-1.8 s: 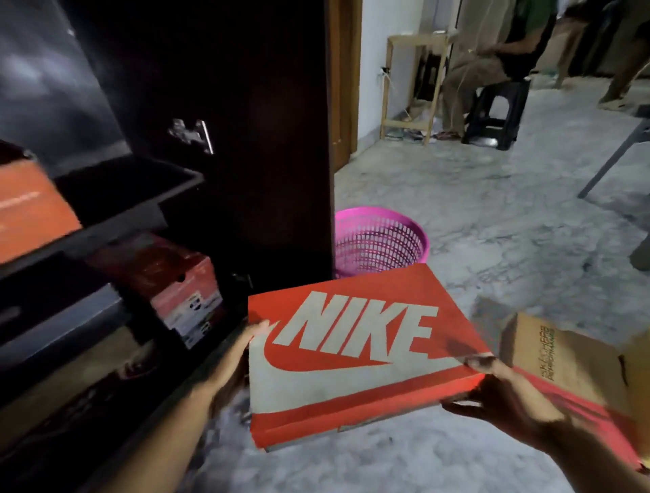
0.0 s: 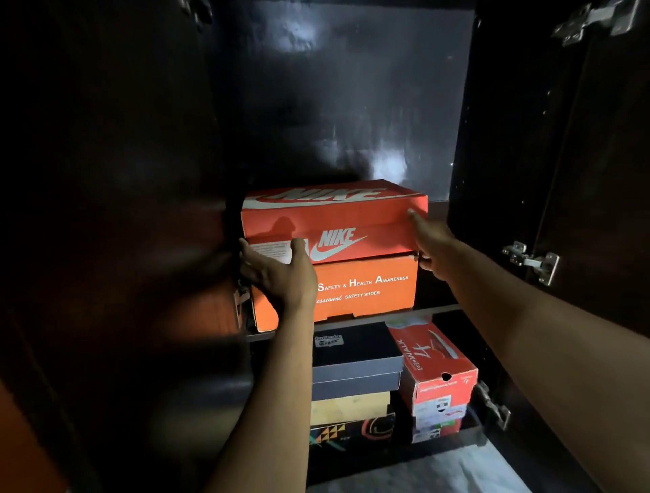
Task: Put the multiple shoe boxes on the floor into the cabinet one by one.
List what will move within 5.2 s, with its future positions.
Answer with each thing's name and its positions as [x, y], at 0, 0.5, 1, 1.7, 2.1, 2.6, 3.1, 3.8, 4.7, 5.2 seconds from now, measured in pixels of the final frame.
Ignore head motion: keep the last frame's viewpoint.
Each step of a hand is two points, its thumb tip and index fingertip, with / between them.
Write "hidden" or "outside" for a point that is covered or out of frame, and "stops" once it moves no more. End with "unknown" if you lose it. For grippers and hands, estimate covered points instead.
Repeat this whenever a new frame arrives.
tan and red Skechers shoe box: hidden hidden hidden hidden hidden outside outside [583, 338] [344, 169] [321, 167]
left hand: [295, 238]/[240, 241] [440, 306]/[429, 290] outside unknown
right hand: [410, 207]/[408, 227] [506, 323]/[502, 319] outside unknown

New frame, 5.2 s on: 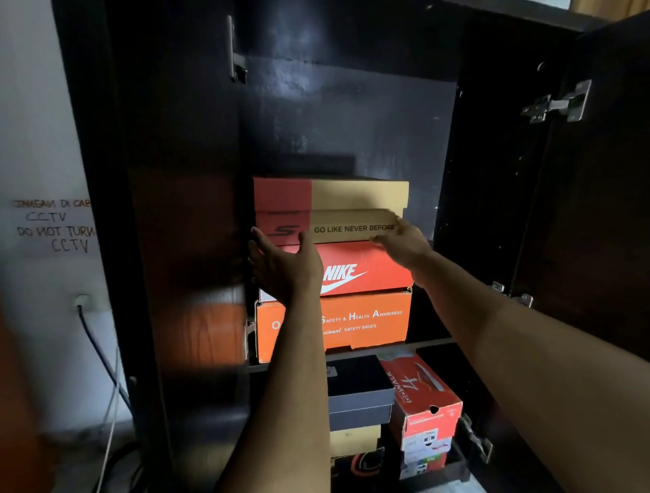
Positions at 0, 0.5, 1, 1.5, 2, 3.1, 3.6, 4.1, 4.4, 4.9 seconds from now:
light blue Veranevada shoe box: hidden hidden hidden hidden hidden outside [598, 425] [502, 348] [477, 323] [455, 304]
left hand: [301, 231]/[250, 227] [433, 326]/[420, 310] outside unknown
right hand: [373, 238]/[370, 233] [485, 328]/[488, 309] outside unknown

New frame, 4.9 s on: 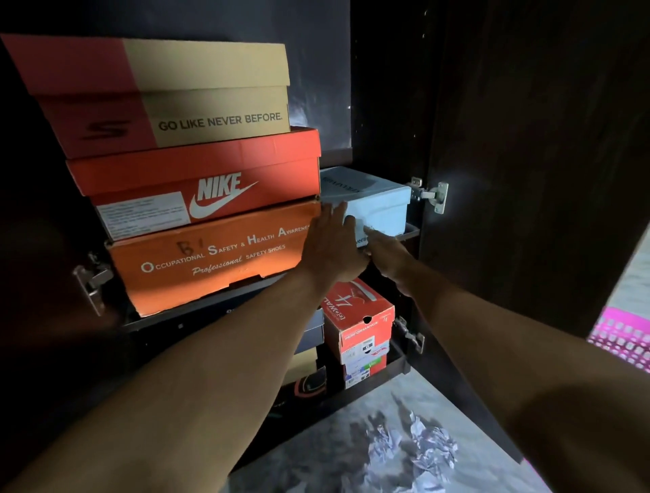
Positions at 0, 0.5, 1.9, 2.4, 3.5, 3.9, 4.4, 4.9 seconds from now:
light blue Veranevada shoe box: [364, 201] [364, 221] stops
yellow Lace Lynelle shoe box: hidden hidden hidden outside [518, 370] [461, 199] [388, 163] [377, 162]
left hand: [370, 250]/[355, 216] [459, 301]/[449, 275] unknown
right hand: [365, 244]/[357, 238] [487, 323]/[470, 308] unknown

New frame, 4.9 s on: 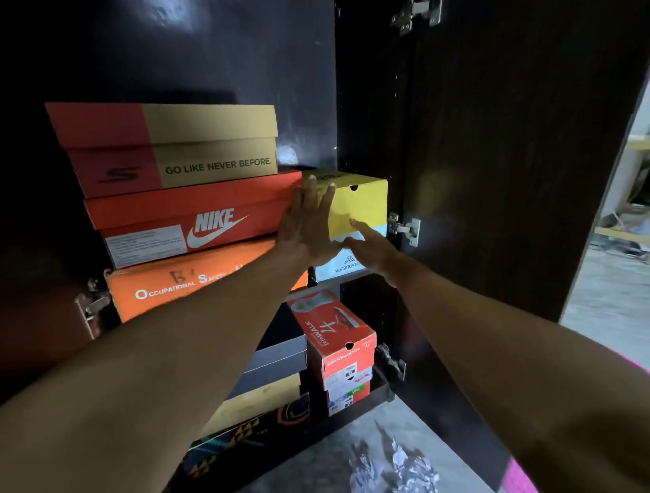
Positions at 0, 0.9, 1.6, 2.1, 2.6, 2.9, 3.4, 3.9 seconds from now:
black Skechers GoWalk shoe box: hidden hidden outside outside outside outside outside [464, 250]
left hand: [342, 243]/[327, 183] outside outside outside outside outside [626, 410]/[560, 346] [408, 179]/[372, 190]
right hand: [344, 239]/[352, 218] outside unknown

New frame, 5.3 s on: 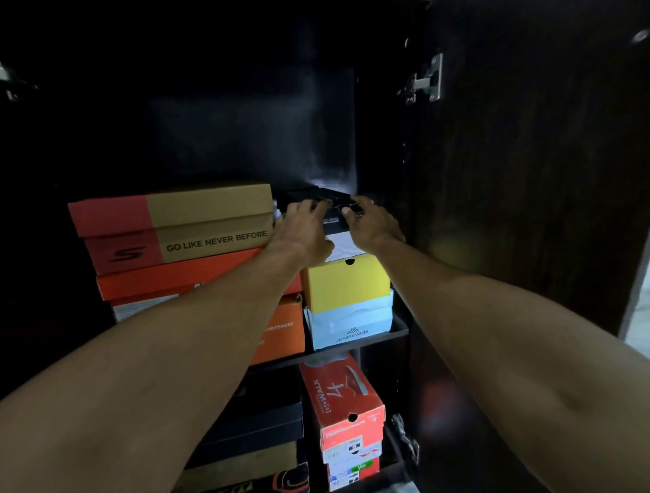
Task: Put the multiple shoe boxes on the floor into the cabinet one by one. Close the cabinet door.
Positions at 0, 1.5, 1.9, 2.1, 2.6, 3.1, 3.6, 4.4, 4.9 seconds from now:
black Skechers GoWalk shoe box: [330, 222] [338, 214] [348, 220] [353, 219] hidden hidden hidden hidden hidden
dark right cabinet door: [533, 203] [510, 230] [463, 215] [417, 217] [383, 213] [343, 212] [367, 225] [365, 232] [365, 236]
dark left cabinet door: [30, 285] [30, 285] [30, 285] [30, 285] [30, 285] outside [109, 247] [168, 242] [170, 239]
left hand: [328, 240]/[328, 196] [337, 262]/[321, 208] [345, 252]/[331, 208] [335, 227]/[323, 194] outside unknown
right hand: [345, 206]/[352, 196] outside outside outside [327, 14]/[331, 43] [299, 26]/[298, 54] [287, 58]/[279, 66] [283, 72]/[277, 76] [282, 72]/[279, 76]

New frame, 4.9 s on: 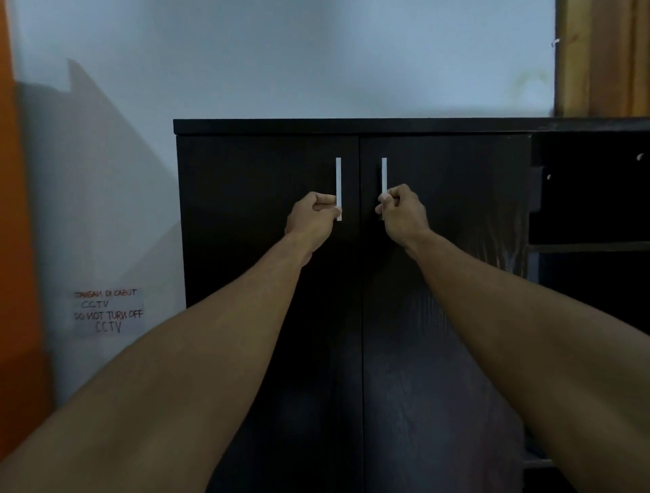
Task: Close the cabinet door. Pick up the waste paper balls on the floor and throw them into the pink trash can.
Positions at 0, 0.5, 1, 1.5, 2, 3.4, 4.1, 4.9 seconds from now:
dark right cabinet door: [447, 325] outside stops
dark left cabinet door: [274, 315] outside stops
left hand: [338, 210]/[336, 201] [330, 400]/[328, 389] outside outside outside outside outside outside
right hand: [385, 195]/[382, 197] [392, 336]/[388, 326] outside outside outside outside outside outside

